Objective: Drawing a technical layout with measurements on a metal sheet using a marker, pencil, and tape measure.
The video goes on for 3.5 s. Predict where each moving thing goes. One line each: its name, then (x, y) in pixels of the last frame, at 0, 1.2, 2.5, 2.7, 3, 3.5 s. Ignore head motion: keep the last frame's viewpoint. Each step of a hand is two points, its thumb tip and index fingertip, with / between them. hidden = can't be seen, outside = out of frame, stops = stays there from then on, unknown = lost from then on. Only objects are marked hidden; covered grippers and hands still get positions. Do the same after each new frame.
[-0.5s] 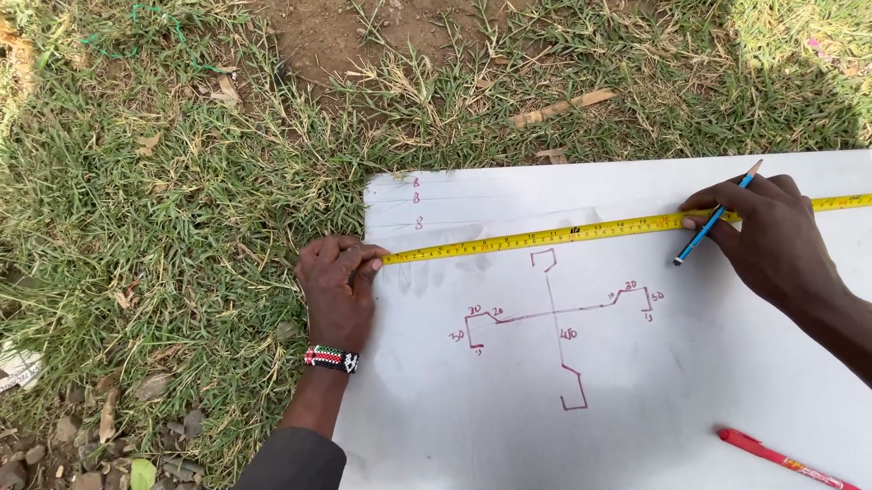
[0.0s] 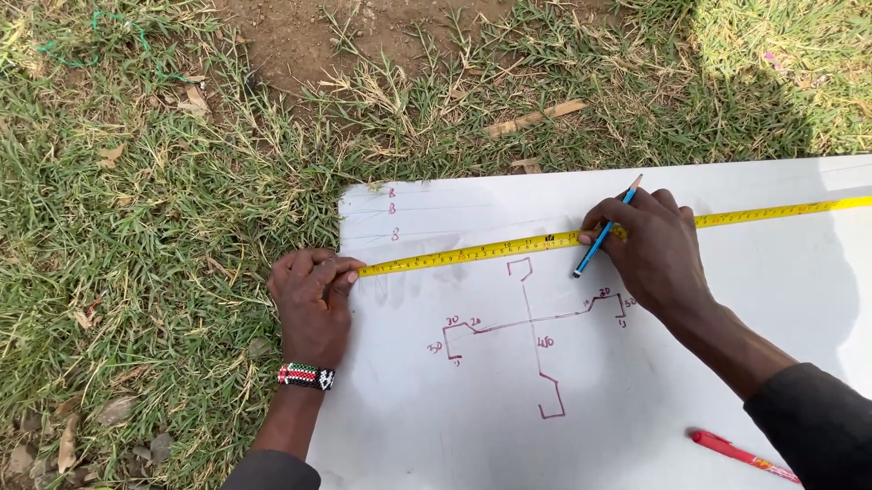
yellow tape measure: (572, 238) (574, 236) (694, 216) (671, 221) (683, 218) (674, 221)
blue pencil: (608, 227) (590, 230) (653, 243) (786, 258) (744, 272) (706, 277)
left hand: (353, 271)/(357, 272) (352, 269)/(358, 266) (536, 241)/(550, 233) (539, 243)/(553, 234) (539, 243)/(553, 235) (522, 244)/(550, 242)
right hand: (595, 232)/(586, 225) (582, 243)/(576, 225) (632, 234)/(631, 225) (783, 229)/(760, 221) (748, 262)/(727, 263) (714, 283)/(699, 274)

